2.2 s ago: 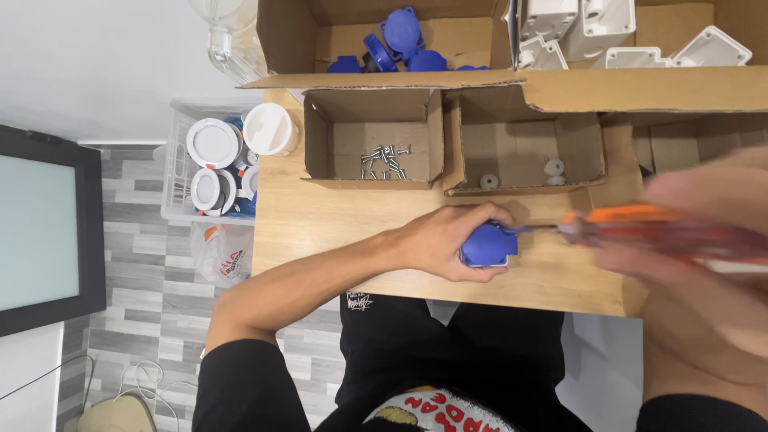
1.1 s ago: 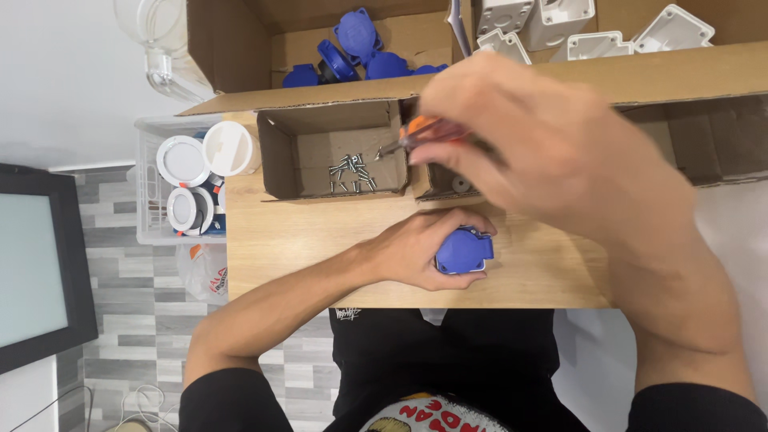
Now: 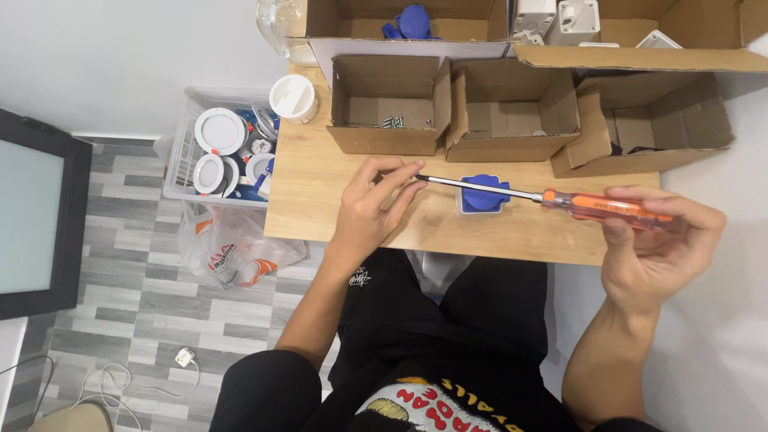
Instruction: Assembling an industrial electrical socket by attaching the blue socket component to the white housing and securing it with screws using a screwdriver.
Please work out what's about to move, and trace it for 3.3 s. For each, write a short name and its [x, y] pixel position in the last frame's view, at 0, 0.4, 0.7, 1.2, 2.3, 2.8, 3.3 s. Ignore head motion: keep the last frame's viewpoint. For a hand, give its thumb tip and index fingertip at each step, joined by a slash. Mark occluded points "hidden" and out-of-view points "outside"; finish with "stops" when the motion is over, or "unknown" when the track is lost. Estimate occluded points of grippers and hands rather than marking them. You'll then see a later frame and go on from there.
orange-handled screwdriver: [554, 199] [550, 216] [553, 225] [536, 234] [559, 262] [606, 230] [573, 183]
small silver screw: [416, 176] [417, 194] [414, 201] [405, 217] [436, 263] [486, 229] [490, 210]
left hand: [423, 188]/[421, 167] [420, 200]/[423, 193] [411, 214]/[410, 206] [406, 229]/[402, 222] [435, 274]/[432, 269] [467, 262]/[462, 243] [479, 216]/[483, 207]
right hand: [615, 224]/[659, 213] [605, 239]/[645, 232] [607, 245]/[645, 241] [589, 253]/[626, 244] [642, 287]/[671, 240] [655, 248]/[744, 191] [616, 192]/[670, 117]

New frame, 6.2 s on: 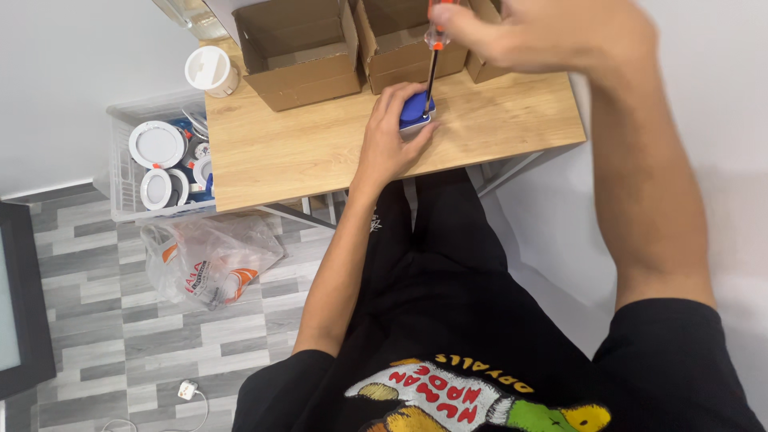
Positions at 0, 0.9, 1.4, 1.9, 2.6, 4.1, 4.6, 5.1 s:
orange-handled screwdriver: [437, 36] [443, 38] [436, 47] [435, 42] [443, 41] [446, 33] [452, 17] outside
right hand: [434, 18]/[446, 50] outside/[444, 50] [414, 30]/[448, 41] [421, 24]/[446, 51] [411, 17]/[474, 33] [468, 17]/[450, 16] [431, 30]/outside outside

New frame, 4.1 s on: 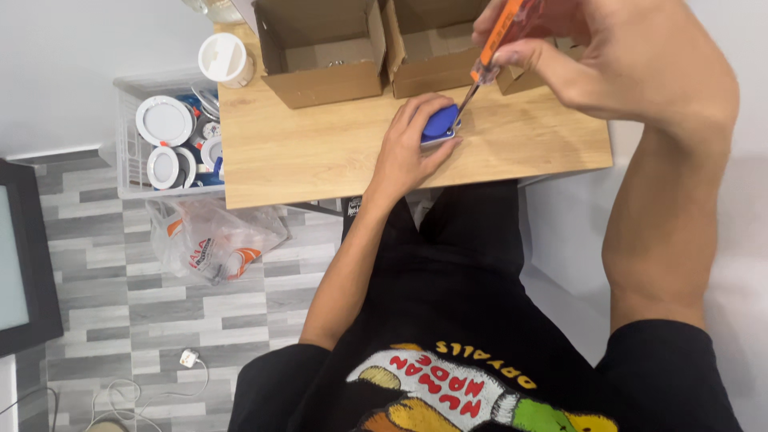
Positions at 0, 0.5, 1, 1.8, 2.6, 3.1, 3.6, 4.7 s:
orange-handled screwdriver: [486, 67] [495, 52] outside outside [510, 127] [503, 167] [501, 185] [519, 191]
small silver screw: hidden hidden hidden hidden [381, 132] [376, 165] [369, 178] [386, 183]
left hand: [462, 145]/[454, 110] [462, 146]/[453, 111] [463, 142]/[453, 107] [462, 144]/[452, 107] [403, 152]/[386, 122] [387, 173]/[387, 161] [369, 183]/[368, 181] [401, 193]/[397, 184]
right hand: [512, 53]/[493, 50] [469, 62]/[493, 7] outside outside [558, 128]/[597, 111] [550, 169]/[577, 157] [548, 190]/[584, 177] [567, 206]/[648, 180]

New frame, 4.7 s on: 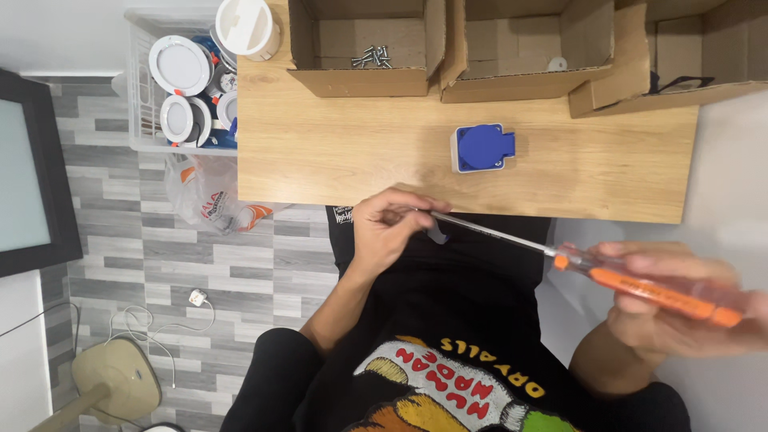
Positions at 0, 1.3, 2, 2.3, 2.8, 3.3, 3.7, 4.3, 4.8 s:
orange-handled screwdriver: [576, 262] [639, 187] [613, 196] [617, 187] [625, 178] [613, 175] [622, 173] [604, 179] [604, 174]
blue socket on white housing: [481, 148] [490, 164] stops
small silver screw: [420, 210] [516, 190] [509, 187] [507, 187] [511, 188] stops
left hand: [435, 226]/[433, 212] [510, 199]/[514, 146] stops
right hand: [629, 289]/[757, 319] [698, 196]/outside [581, 177]/[745, 110] [588, 204]/[697, 132] [639, 207]/[693, 105] [623, 180]/[698, 96] [640, 204]/[685, 125] [589, 166]/[669, 103] [593, 198]/[662, 110]

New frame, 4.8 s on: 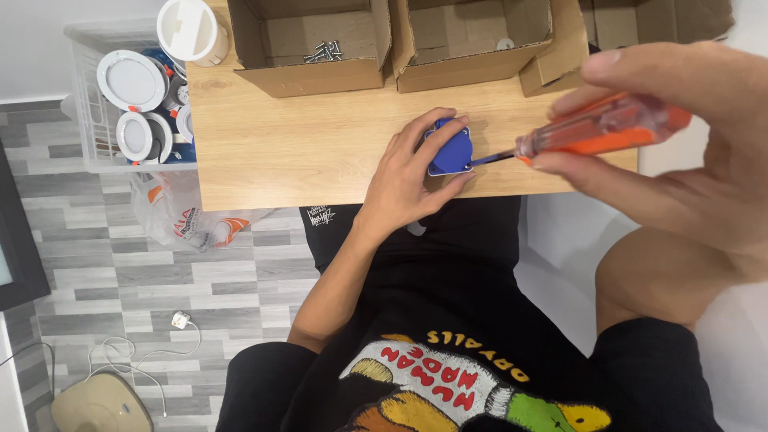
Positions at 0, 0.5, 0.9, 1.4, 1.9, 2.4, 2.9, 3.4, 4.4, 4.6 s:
orange-handled screwdriver: [550, 140] [539, 146] [534, 160] [552, 147] [544, 161] [558, 148] [547, 163] [550, 139] [546, 167] [569, 180]
right hand: [544, 166]/[593, 70] [550, 133]/[594, 61] [544, 195]/[557, 123] [474, 175]/[603, 74] [595, 179]/[573, 116] [492, 135]/[613, 95] [562, 186]/[532, 153] [507, 126]/[615, 78] [546, 186]/[591, 140] [569, 212]/[597, 152]

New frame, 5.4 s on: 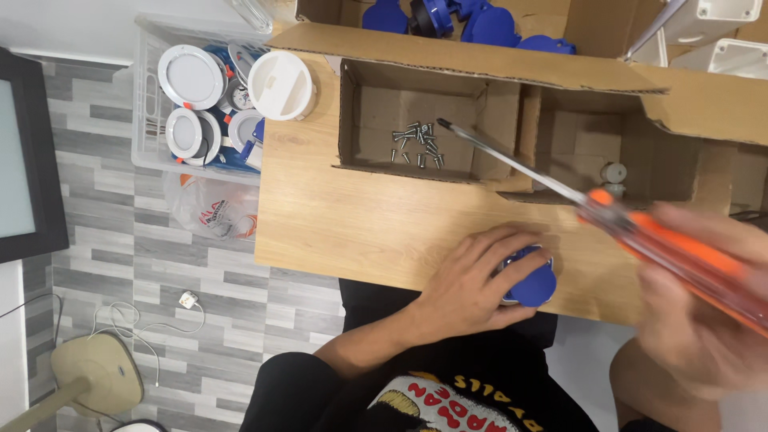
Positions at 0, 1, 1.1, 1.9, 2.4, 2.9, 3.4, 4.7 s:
orange-handled screwdriver: [612, 216] [659, 258] [685, 288] [695, 320] [701, 330] [672, 336] [648, 350] outside
small silver screw: hidden [470, 155] [485, 170] [487, 144] [466, 218] [458, 251] [449, 279] outside
left hand: [546, 308]/[547, 259] [553, 329]/[541, 261] [533, 316]/[516, 258] [484, 152]/[490, 146] [463, 231]/[465, 222] [454, 266]/[451, 258] [447, 292]/[446, 287] outside
right hand: [665, 266]/[703, 249] [698, 303]/outside [733, 336]/outside [727, 362]/outside outside [742, 401]/outside [701, 396]/outside [513, 303]/[522, 244]

